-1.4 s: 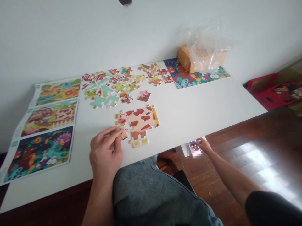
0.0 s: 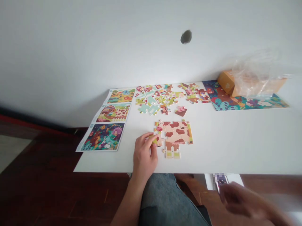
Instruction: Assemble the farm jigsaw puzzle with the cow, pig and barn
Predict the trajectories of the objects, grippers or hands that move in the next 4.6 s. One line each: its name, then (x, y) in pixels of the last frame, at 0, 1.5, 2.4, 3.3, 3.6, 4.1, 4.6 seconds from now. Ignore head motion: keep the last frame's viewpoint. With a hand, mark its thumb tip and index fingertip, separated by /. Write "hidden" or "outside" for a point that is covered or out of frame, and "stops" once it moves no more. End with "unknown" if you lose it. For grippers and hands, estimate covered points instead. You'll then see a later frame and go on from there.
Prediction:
lime-green and peach puzzle piece: (158, 140) (153, 143) (165, 119) (176, 127) (179, 129) (172, 126) (170, 127)
left hand: (153, 143)/(158, 136) (154, 142)/(154, 129) (159, 115)/(162, 115) (164, 123)/(166, 122) (168, 132)/(172, 131) (166, 126)/(164, 127) (163, 124)/(162, 127)

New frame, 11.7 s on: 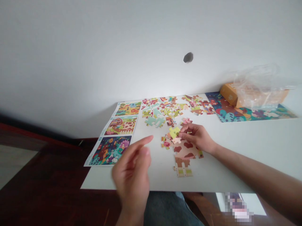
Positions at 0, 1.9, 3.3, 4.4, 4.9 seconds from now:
lime-green and peach puzzle piece: (175, 135) (165, 147) (163, 149) (166, 143) (165, 142)
left hand: (148, 145)/(145, 137) (161, 145)/(159, 152) (159, 145)/(158, 151) (163, 143)/(163, 145) (161, 142)/(161, 146)

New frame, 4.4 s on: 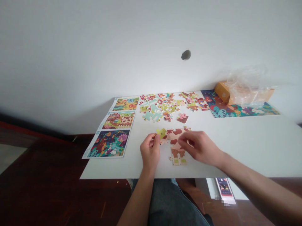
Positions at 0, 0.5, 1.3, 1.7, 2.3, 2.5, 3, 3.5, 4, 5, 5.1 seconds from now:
lime-green and peach puzzle piece: (163, 136) (162, 135) (161, 135) (161, 135) (161, 135) (161, 135) (161, 135) (161, 135) (164, 135) (187, 138) (190, 141)
left hand: (160, 135)/(160, 138) (158, 135)/(159, 138) (157, 135)/(158, 139) (157, 134)/(158, 139) (157, 135)/(158, 139) (157, 135)/(158, 139) (157, 135)/(158, 138) (158, 135)/(158, 138) (160, 134)/(162, 138) (178, 152)/(180, 139) (178, 151)/(180, 139)

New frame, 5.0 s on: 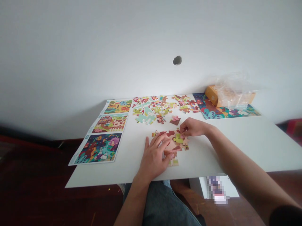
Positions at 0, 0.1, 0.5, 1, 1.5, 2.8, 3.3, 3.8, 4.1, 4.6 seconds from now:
lime-green and peach puzzle piece: (179, 140) (181, 143) (183, 154) (183, 158) (183, 157) (183, 157) (180, 159) (179, 153) (169, 126) (163, 127)
right hand: (181, 137)/(184, 137) (183, 140)/(185, 139) (183, 155)/(188, 150) (181, 159)/(188, 150) (181, 158)/(185, 147) (183, 158)/(184, 149) (181, 163)/(179, 150) (182, 157)/(187, 151) (169, 124)/(175, 130) (167, 124)/(172, 131)

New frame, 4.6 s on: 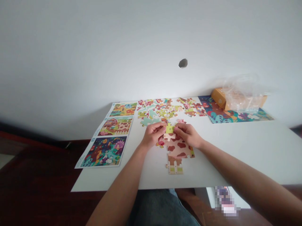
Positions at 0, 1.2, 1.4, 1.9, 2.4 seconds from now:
lime-green and peach puzzle piece: (170, 131) (171, 128) (170, 129) (164, 126) (162, 124)
left hand: (167, 128)/(167, 128) (166, 128)/(164, 128) (166, 127)/(164, 127) (161, 126)/(157, 129) (162, 125)/(156, 128)
right hand: (174, 129)/(179, 136) (173, 130)/(177, 134) (172, 131)/(176, 136) (173, 133)/(176, 137) (173, 137)/(173, 135)

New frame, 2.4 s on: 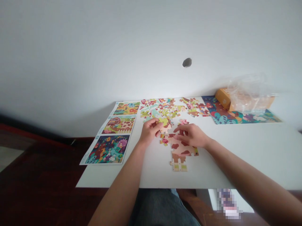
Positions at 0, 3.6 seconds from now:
lime-green and peach puzzle piece: (165, 124) (157, 118)
left hand: (165, 125)/(158, 128) (157, 119)/(154, 123)
right hand: (176, 137)/(175, 135) (217, 197)/(216, 189)

